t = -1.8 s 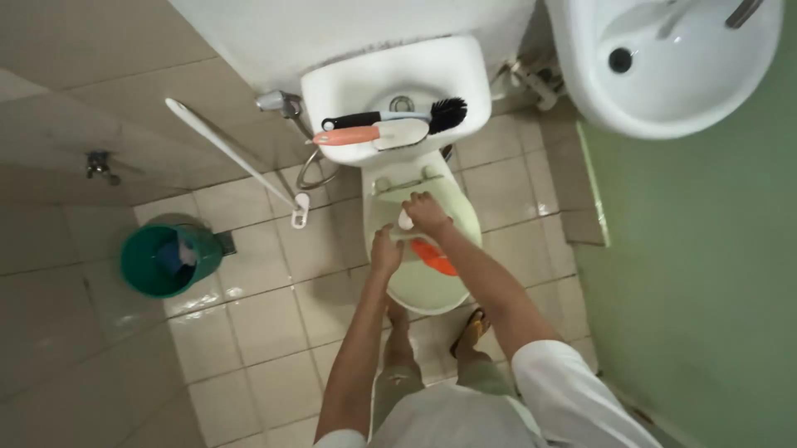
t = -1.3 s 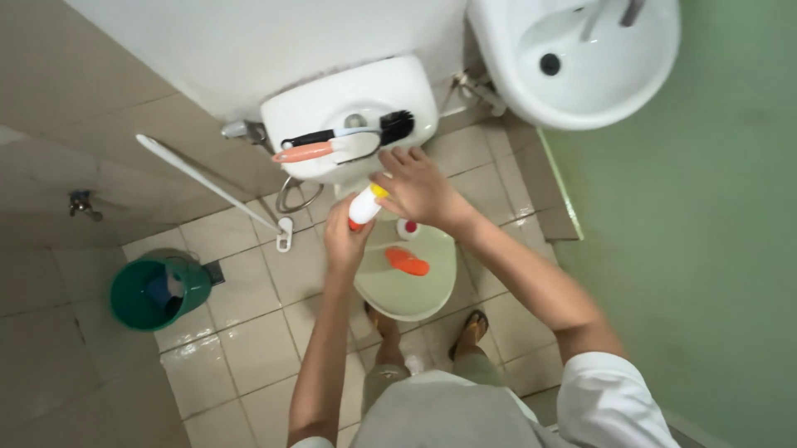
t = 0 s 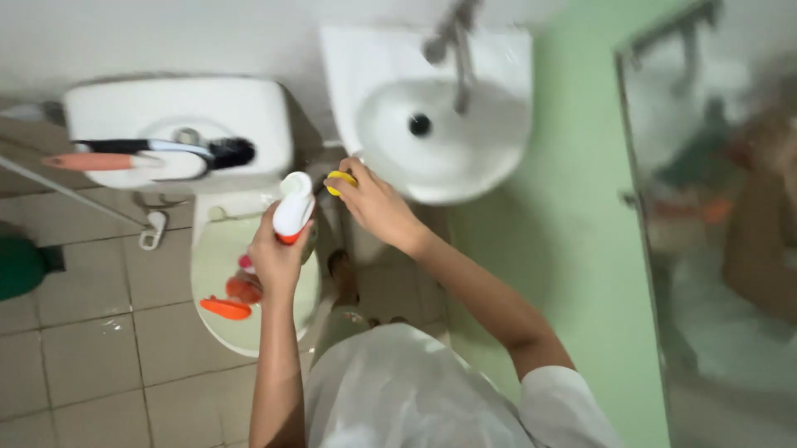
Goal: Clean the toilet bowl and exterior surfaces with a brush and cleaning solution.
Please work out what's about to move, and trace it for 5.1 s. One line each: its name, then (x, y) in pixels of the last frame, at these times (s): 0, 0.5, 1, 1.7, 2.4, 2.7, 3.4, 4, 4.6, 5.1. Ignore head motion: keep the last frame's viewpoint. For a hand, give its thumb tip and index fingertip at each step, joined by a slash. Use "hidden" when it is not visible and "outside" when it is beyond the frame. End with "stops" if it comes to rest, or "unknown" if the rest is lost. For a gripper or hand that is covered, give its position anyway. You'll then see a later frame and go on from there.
white angled-neck toilet cleaner bottle with red and yellow label: (293, 217) (173, 242) (170, 227) (487, 182) (486, 203) (480, 208) (474, 203) (477, 197) (501, 200) (507, 229)
yellow bottle cap: (340, 183) (181, 148) (178, 154) (249, 214) stops
left hand: (310, 222)/(278, 201) (195, 240)/(148, 237) (192, 226)/(145, 218) (479, 187)/(461, 149) (476, 215)/(461, 198) (470, 219)/(456, 203) (466, 217)/(446, 193) (466, 223)/(452, 197) (484, 227)/(472, 195) (493, 246)/(479, 212)
right hand: (344, 198)/(331, 182) (216, 148)/(198, 145) (208, 147)/(190, 149) (487, 195)/(505, 163) (489, 196)/(499, 169) (482, 199)/(490, 172) (477, 194)/(486, 168) (478, 188)/(492, 166) (503, 194)/(519, 176) (514, 223)/(526, 198)

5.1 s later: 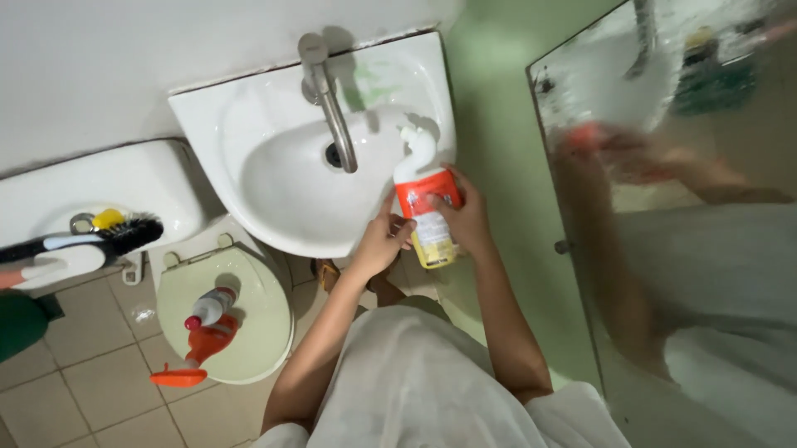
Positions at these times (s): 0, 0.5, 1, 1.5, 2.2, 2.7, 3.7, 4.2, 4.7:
white angled-neck toilet cleaner bottle with red and yellow label: (426, 203) (402, 211) (377, 194) (378, 221) (213, 351) outside outside outside (23, 320)
pair of scrub brushes (black-bristled and salmon-handled): (68, 254) (68, 254) (68, 254) (68, 254) (68, 254) (68, 254) (68, 254) (64, 258) (130, 291)
left hand: (413, 225)/(396, 186) (393, 230)/(384, 207) (366, 213)/(357, 184) (369, 231)/(351, 203) (211, 378)/(173, 363) outside outside outside (22, 336)/(8, 307)
right hand: (429, 196)/(442, 163) (402, 206)/(413, 169) (374, 188)/(388, 153) (387, 222)/(397, 200) (231, 364)/(224, 320) outside (81, 254)/(81, 251) (119, 221)/(115, 238) (164, 266)/(169, 271)

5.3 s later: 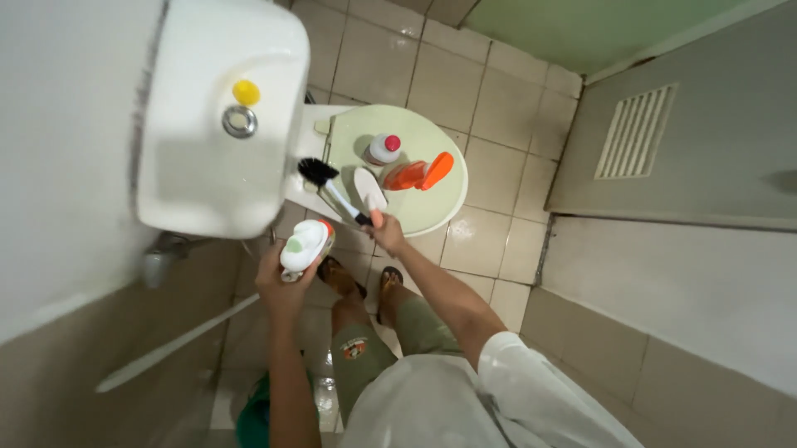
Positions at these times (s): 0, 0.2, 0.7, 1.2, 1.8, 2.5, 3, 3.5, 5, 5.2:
white angled-neck toilet cleaner bottle with red and yellow label: (306, 246) (309, 244) (313, 246) (316, 264) (349, 213) (392, 222) (401, 217) (425, 213) (493, 138) (492, 140)
pair of scrub brushes (black-bristled and salmon-handled): (354, 193) (359, 178) (352, 175) (359, 184) (427, 106) (398, 144) (389, 155) (417, 150) (498, 71) (500, 64)
left hand: (317, 258)/(286, 241) (321, 254)/(291, 242) (325, 256)/(299, 247) (328, 274)/(301, 259) (371, 224)/(333, 222) (411, 226)/(380, 233) (419, 222)/(388, 221) (440, 226)/(410, 218) (502, 142)/(486, 142) (503, 143)/(486, 147)
right hand: (361, 226)/(367, 223) (366, 209)/(370, 210) (367, 203)/(369, 200) (377, 222)/(378, 218) (452, 157)/(452, 131) (430, 142)/(428, 131) (434, 154)/(417, 134) (460, 150)/(450, 136) (511, 97)/(509, 88) (512, 87)/(512, 78)

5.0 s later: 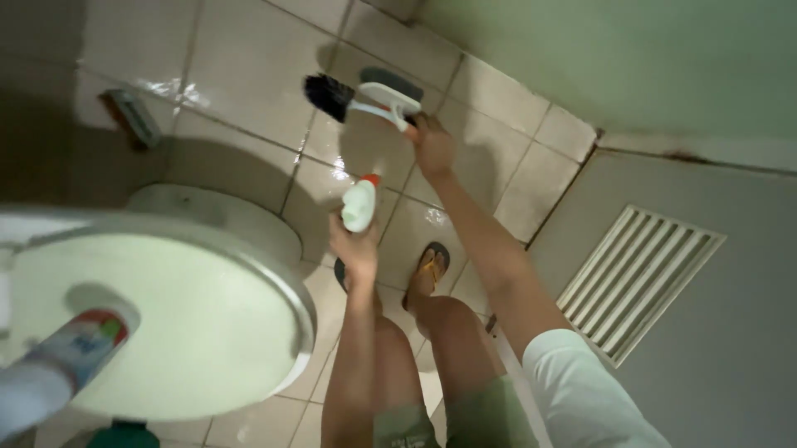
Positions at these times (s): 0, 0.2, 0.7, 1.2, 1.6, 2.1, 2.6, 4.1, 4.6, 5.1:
white angled-neck toilet cleaner bottle with red and yellow label: (361, 204) (344, 222) (139, 373) (49, 423) (191, 350) (313, 259) (325, 262) outside outside outside
pair of scrub brushes (black-bristled and salmon-handled): (374, 102) (352, 108) outside outside (19, 254) (311, 158) (335, 159) outside outside outside
left hand: (374, 213)/(348, 208) (360, 232)/(334, 232) (163, 372)/(122, 380) (81, 417)/(51, 419) (214, 354)/(173, 356) (330, 268)/(300, 266) (342, 266)/(312, 266) outside outside outside
right hand: (414, 128)/(412, 115) (399, 130)/(399, 115) outside outside (195, 235)/(163, 205) (374, 166)/(367, 151) (390, 172)/(382, 158) (90, 362)/(89, 318) outside outside

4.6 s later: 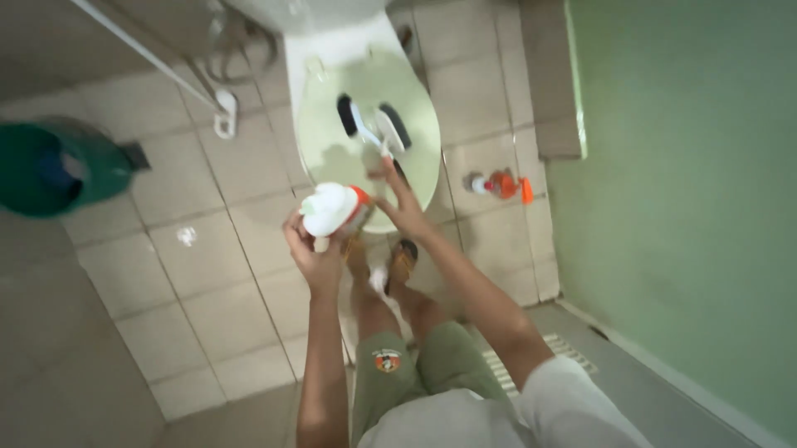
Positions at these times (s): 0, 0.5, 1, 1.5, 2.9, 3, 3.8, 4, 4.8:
white angled-neck toilet cleaner bottle with red and yellow label: (336, 210) (307, 201) (362, 128) (354, 86) (342, 35) (311, 55) (390, 48) (357, 73) (340, 12)
left hand: (343, 224)/(305, 207) (292, 208)/(273, 175) outside outside (180, 61)/(170, 35) (176, 57)/(167, 32) (183, 61)/(172, 35) (186, 64)/(175, 37) (171, 59)/(159, 33)
right hand: (373, 196)/(383, 165) (302, 227)/(319, 191) (346, 139)/(374, 128) (340, 105)/(370, 99) (345, 56)/(366, 49) (313, 76)/(336, 57) (386, 67)/(413, 63) (349, 90)/(378, 85) (338, 42)/(361, 23)

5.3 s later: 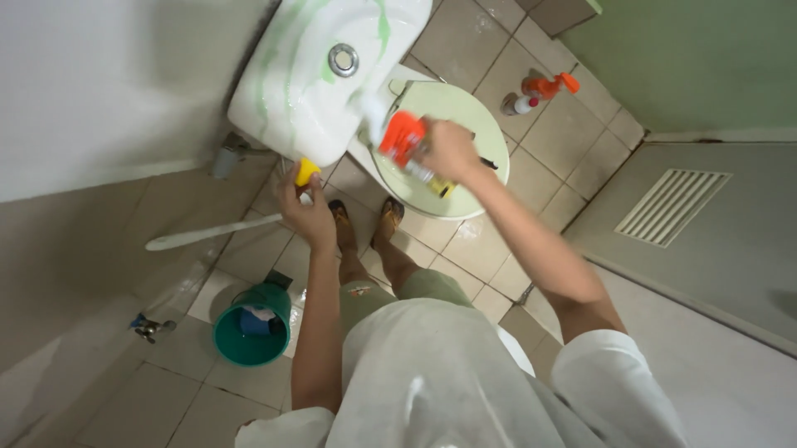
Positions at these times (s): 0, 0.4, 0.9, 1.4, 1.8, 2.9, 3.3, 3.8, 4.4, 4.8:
white angled-neck toilet cleaner bottle with red and yellow label: (403, 139) (396, 137) (434, 126) (412, 121) (400, 149) (406, 122) (400, 194) (392, 215) (381, 145) (409, 178)
yellow bottle cap: (306, 172) (309, 173) (353, 186) (354, 180) (352, 182) (350, 190) (350, 214) (357, 213) (357, 217) (359, 220)
left hand: (315, 175)/(299, 161) (316, 176)/(300, 164) (356, 189)/(348, 177) (350, 181)/(345, 172) (345, 184)/(343, 175) (341, 192)/(343, 184) (345, 213)/(344, 207) (353, 211)/(353, 206) (351, 214)/(354, 213) (354, 217)/(355, 214)
right hand: (416, 154)/(421, 131) (407, 152)/(414, 132) (433, 138)/(447, 127) (410, 127)/(426, 121) (402, 159)/(413, 150) (403, 130)/(415, 124) (401, 200)/(404, 191) (396, 216)/(389, 216) (393, 143)/(379, 139) (424, 172)/(407, 167)

